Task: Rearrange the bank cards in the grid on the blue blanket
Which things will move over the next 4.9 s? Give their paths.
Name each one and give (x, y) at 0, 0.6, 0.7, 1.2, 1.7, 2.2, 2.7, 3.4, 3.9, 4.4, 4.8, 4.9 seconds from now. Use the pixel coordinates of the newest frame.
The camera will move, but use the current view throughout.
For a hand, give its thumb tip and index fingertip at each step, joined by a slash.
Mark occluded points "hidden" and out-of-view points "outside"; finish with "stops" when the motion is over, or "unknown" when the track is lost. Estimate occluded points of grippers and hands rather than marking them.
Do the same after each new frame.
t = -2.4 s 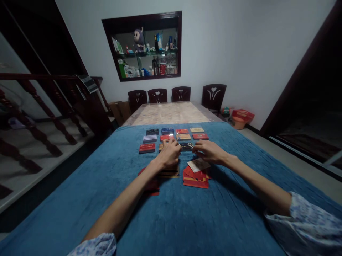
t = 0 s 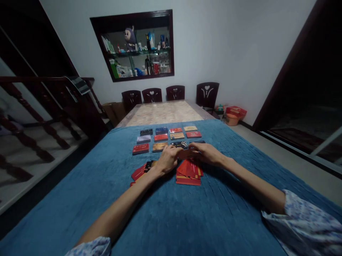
cream bank card: (184, 154) (185, 151) (185, 151) (186, 147) (187, 145) (190, 134) (190, 126) stops
left hand: (176, 156)/(183, 151) (175, 156)/(182, 148) (175, 155)/(181, 147) (179, 157)/(181, 144) (182, 152)/(183, 143) (184, 141)/(185, 136) (184, 132)/(185, 131) (186, 130)/(187, 130) (185, 132)/(187, 132) (185, 132)/(189, 128) (183, 130)/(185, 128) (183, 131)/(185, 130)
right hand: (192, 153)/(188, 150) (193, 155)/(185, 147) (193, 154)/(185, 145) (193, 151)/(185, 143) (193, 146)/(187, 144) (198, 138)/(195, 137) (197, 131)/(194, 130) (195, 129)/(192, 129) (195, 130)/(192, 129) (195, 130)/(191, 129) (195, 130)/(190, 124) (197, 130)/(191, 124)

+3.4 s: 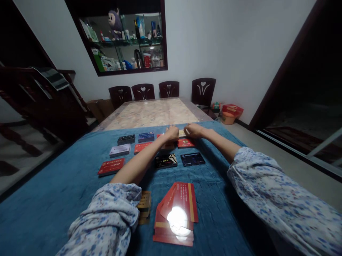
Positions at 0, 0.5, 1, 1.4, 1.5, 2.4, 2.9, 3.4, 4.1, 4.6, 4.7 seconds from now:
red bank card: (186, 201) (186, 201) (186, 201) (186, 201) (186, 201) (186, 201) (184, 207) (181, 196) (180, 196) (178, 189) (176, 187)
left hand: (177, 137)/(178, 136) (176, 139)/(178, 139) (176, 139)/(182, 133) (173, 138)/(176, 133) (172, 140)/(175, 136) (172, 190)/(175, 188) (175, 211)/(184, 205) (176, 207)/(175, 205) (175, 206)/(175, 207) (167, 195)/(176, 195) unknown
right hand: (188, 135)/(185, 134) (189, 136)/(184, 135) (188, 136)/(184, 134) (189, 136)/(183, 128) (190, 136)/(183, 129) (188, 172)/(178, 174) (193, 195)/(177, 193) (194, 198)/(181, 194) (190, 206)/(180, 197) (191, 189)/(182, 187) (189, 186)/(182, 185)

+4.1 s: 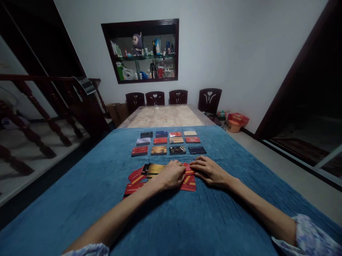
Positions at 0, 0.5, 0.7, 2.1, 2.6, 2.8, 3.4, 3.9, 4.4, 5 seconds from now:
red bank card: (188, 169) (187, 165) (186, 164) (184, 160) (184, 157) (183, 157) (178, 155) (168, 147) (162, 141) (161, 138)
left hand: (185, 174)/(184, 176) (180, 167)/(185, 169) unknown
right hand: (195, 174)/(188, 169) (196, 163)/(190, 163) (195, 162)/(190, 162) (191, 164)/(185, 155) (190, 162)/(186, 151) (189, 161)/(184, 150) (185, 159)/(180, 149) (175, 152)/(174, 146) (170, 144)/(169, 142) (168, 142)/(166, 140)

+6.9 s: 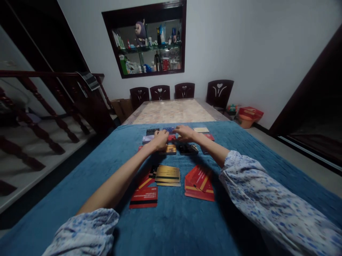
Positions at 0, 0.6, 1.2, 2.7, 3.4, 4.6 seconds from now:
red bank card: (201, 179) (201, 179) (200, 178) (204, 181) (203, 176) (197, 168)
left hand: (164, 145)/(169, 138) (175, 162)/(183, 153) (187, 181)/(196, 174) (203, 191)/(201, 188) (197, 180)/(199, 182) (183, 173)/(196, 162)
right hand: (178, 139)/(173, 134) (191, 150)/(187, 150) (210, 173)/(196, 170) (210, 180)/(201, 176) (210, 174)/(203, 173) (207, 170)/(198, 162)

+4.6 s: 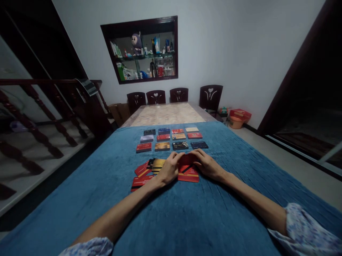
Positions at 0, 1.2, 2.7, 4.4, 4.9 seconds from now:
red bank card: (186, 159) (182, 157) (165, 139) stops
left hand: (176, 165)/(186, 155) (175, 162)/(182, 151) (161, 145)/(162, 140) (158, 143)/(160, 140) (157, 142)/(161, 141)
right hand: (195, 161)/(187, 154) (190, 162)/(183, 152) (173, 142)/(171, 140) (169, 140)/(165, 138) (169, 140)/(164, 138)

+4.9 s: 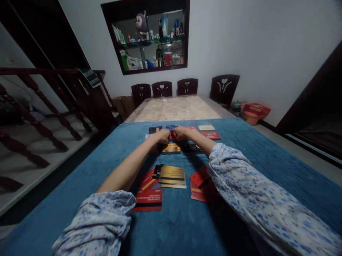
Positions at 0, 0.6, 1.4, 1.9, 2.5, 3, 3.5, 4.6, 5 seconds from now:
gold bank card with black stripe: (173, 173) (173, 173) (173, 173) (170, 178) (169, 182) (169, 182) (167, 177) (168, 173) (168, 172)
left hand: (164, 142)/(168, 139) (163, 140)/(166, 138) (160, 165)/(167, 161) (164, 184)/(170, 174) (165, 187)/(169, 183) (165, 189)/(168, 187) (159, 181)/(166, 178) (158, 175)/(166, 162) (160, 176)/(166, 160)
right hand: (178, 139)/(172, 136) (177, 136)/(173, 133) (181, 164)/(181, 164) (178, 186)/(176, 178) (175, 185)/(177, 183) (177, 186)/(179, 185) (177, 176)/(176, 179) (180, 172)/(167, 164) (180, 172)/(169, 163)

